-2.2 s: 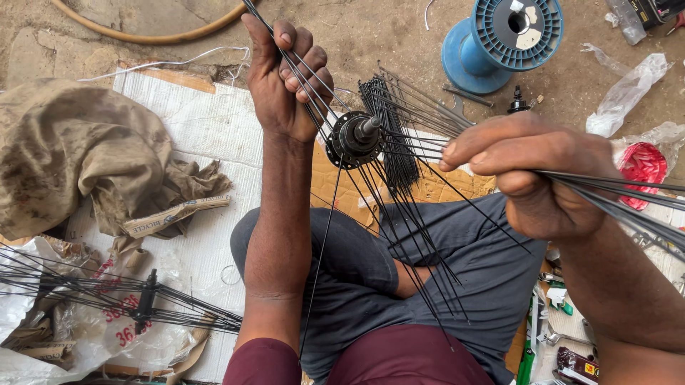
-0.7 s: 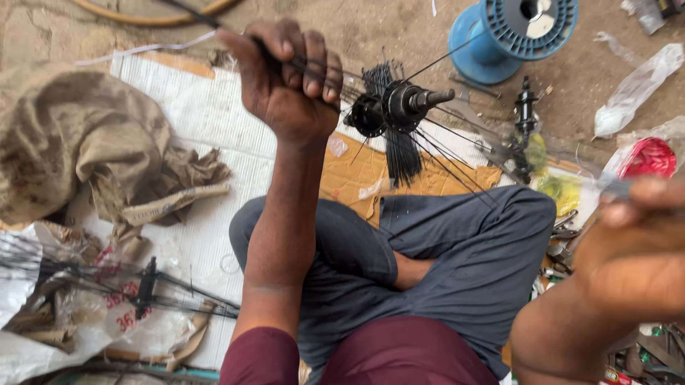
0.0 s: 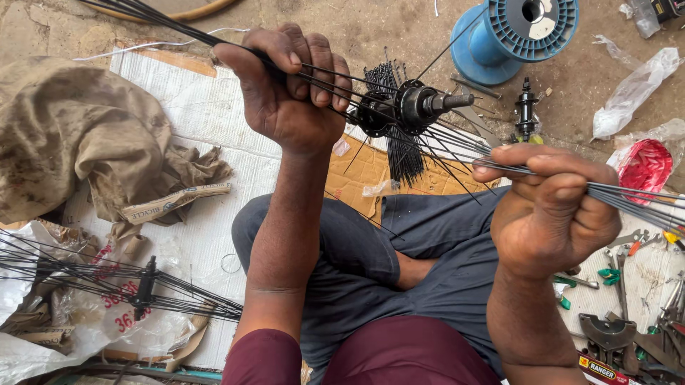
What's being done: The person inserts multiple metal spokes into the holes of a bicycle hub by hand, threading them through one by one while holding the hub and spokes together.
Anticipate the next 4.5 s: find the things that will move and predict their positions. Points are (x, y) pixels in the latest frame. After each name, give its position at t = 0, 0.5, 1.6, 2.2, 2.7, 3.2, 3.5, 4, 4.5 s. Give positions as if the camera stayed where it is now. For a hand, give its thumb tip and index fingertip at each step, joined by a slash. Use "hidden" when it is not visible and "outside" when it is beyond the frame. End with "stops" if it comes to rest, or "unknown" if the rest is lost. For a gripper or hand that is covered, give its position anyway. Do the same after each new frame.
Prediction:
black bicycle hub with spokes: (400, 108) (400, 109) (390, 93) (394, 93) (383, 93) (394, 104) stops
bunch of black metal spokes: (551, 179) (550, 167) (531, 157) (504, 115) (627, 207) (539, 201) (530, 185) (516, 200) (528, 190)
left hand: (217, 62)/(288, 74) (220, 66)/(289, 75) (216, 84)/(286, 74) (214, 72)/(282, 68) (192, 61)/(261, 64) (204, 66)/(277, 75) (206, 65)/(279, 72) (219, 67)/(289, 73) (215, 67)/(287, 72)
right hand: (575, 186)/(536, 169) (581, 168)/(538, 163) (551, 153)/(515, 154) (469, 127)/(462, 125) (630, 205)/(624, 188) (545, 214)/(526, 182) (535, 199)/(513, 169) (488, 205)/(481, 181) (510, 199)/(498, 174)

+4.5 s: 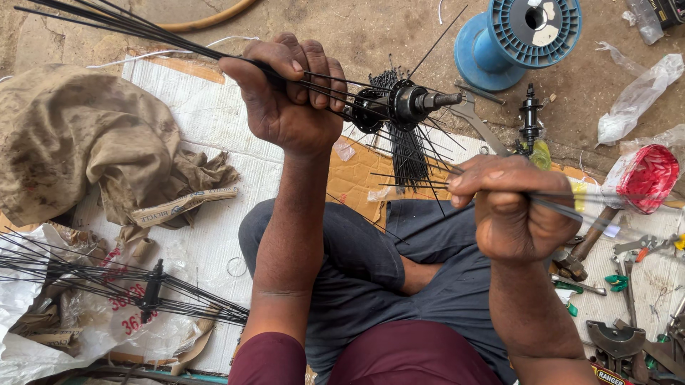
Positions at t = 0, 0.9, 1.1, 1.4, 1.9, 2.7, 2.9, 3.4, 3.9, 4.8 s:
black bicycle hub with spokes: (395, 107) (396, 108) (396, 111) (396, 114) (393, 144) (393, 111) (392, 123) (393, 128) (388, 115) (393, 105)
bunch of black metal spokes: (524, 196) (529, 182) (524, 180) (439, 186) (462, 133) (528, 249) (512, 250) (515, 247) (525, 172) (459, 189)
left hand: (220, 74)/(289, 79) (219, 71)/(288, 79) (221, 73)/(290, 82) (219, 75)/(289, 85) (298, 89)/(322, 113) (230, 53)/(292, 69) (235, 51)/(293, 67) (247, 52)/(299, 65) (247, 49)/(297, 61) (252, 41)/(298, 58)
right hand: (506, 205)/(496, 179) (522, 192)/(509, 168) (501, 179)/(493, 160) (425, 193)/(430, 189) (492, 130)/(474, 134) (543, 255)/(541, 244) (518, 271)/(509, 237) (506, 254)/(497, 220) (511, 182)/(501, 156) (431, 198)/(427, 186)

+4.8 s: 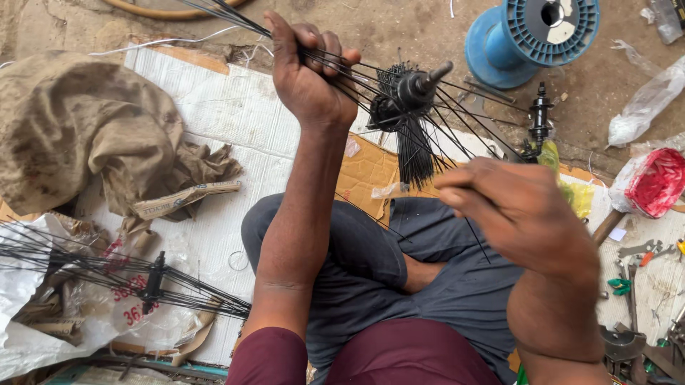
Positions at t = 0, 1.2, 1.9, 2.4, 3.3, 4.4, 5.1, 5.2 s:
black bicycle hub with spokes: (405, 97) (400, 95) (408, 100) (409, 102) (410, 104) (409, 110) (393, 85) (392, 81)
bunch of black metal spokes: (471, 186) (553, 183) (520, 174) (523, 172) (453, 133) hidden hidden hidden
left hand: (261, 27)/(308, 46) (288, 30)/(331, 45) (290, 38)/(336, 57) (284, 43)/(335, 59) (268, 47)/(321, 60) (259, 38)/(314, 56) (247, 37)/(297, 49) (244, 37)/(293, 49)
right hand: (442, 194)/(437, 181) (573, 193)/(539, 171) (532, 187)/(509, 157) (532, 185)/(511, 157) (425, 146)/(426, 140) (573, 126)/(591, 88) (399, 123)/(385, 113) (407, 127)/(387, 119)

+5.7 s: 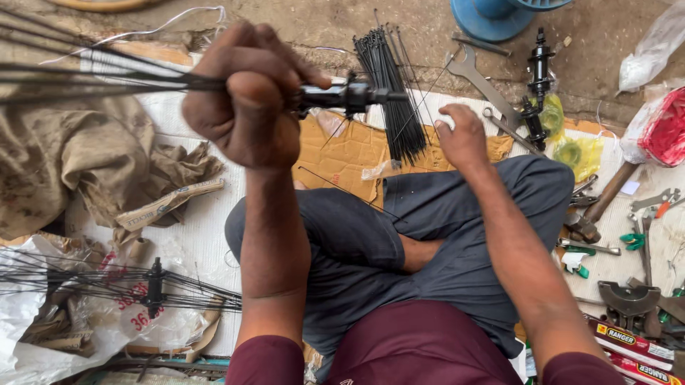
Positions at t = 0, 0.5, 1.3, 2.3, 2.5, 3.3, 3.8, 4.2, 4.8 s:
black bicycle hub with spokes: (340, 96) (339, 95) (343, 111) (374, 105) (377, 109) (376, 112) (375, 112) (377, 107) (376, 104)
bunch of black metal spokes: hidden (403, 100) (494, 111) (568, 222) (569, 224) (525, 201) (619, 183) (595, 165) (597, 139)
left hand: (239, 100)/(285, 87) (123, 83)/(208, 75) (128, 48)/(216, 55) (173, 63)/(248, 70) (177, 64)/(254, 73) (202, 29)/(267, 49) (200, 37)/(264, 52) (201, 42)/(265, 56) (200, 46)/(265, 56)
right hand: (437, 121)/(442, 111) (404, 86)/(410, 64) (491, 105)/(488, 111) (607, 248)/(577, 207) (594, 243)/(563, 205) (489, 200)/(490, 180) outside/(652, 177) (646, 186)/(618, 153) (644, 147)/(608, 130)

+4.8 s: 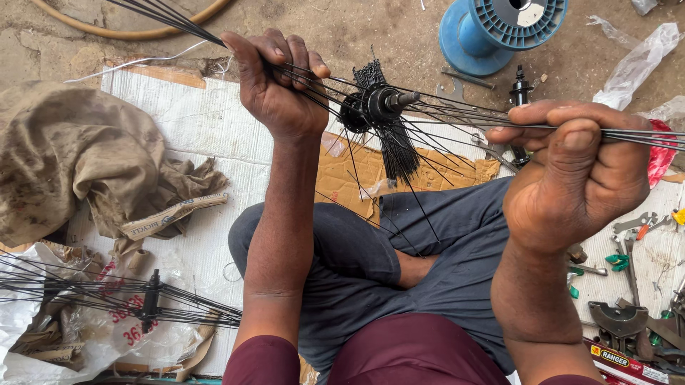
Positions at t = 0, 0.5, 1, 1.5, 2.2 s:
black bicycle hub with spokes: (371, 108) (365, 116) (360, 125) (362, 134) (366, 132)
bunch of black metal spokes: (551, 128) (522, 75) (450, 113) (531, 125) hidden
left hand: (222, 54)/(276, 64) (226, 40)/(275, 59) (232, 35)/(279, 58) (241, 34)/(287, 58) (244, 36)/(289, 59)
right hand: (585, 131)/(561, 123) (487, 82)/(485, 80) (442, 113)/(451, 102) (541, 144)/(534, 102) (420, 128)/(435, 91)

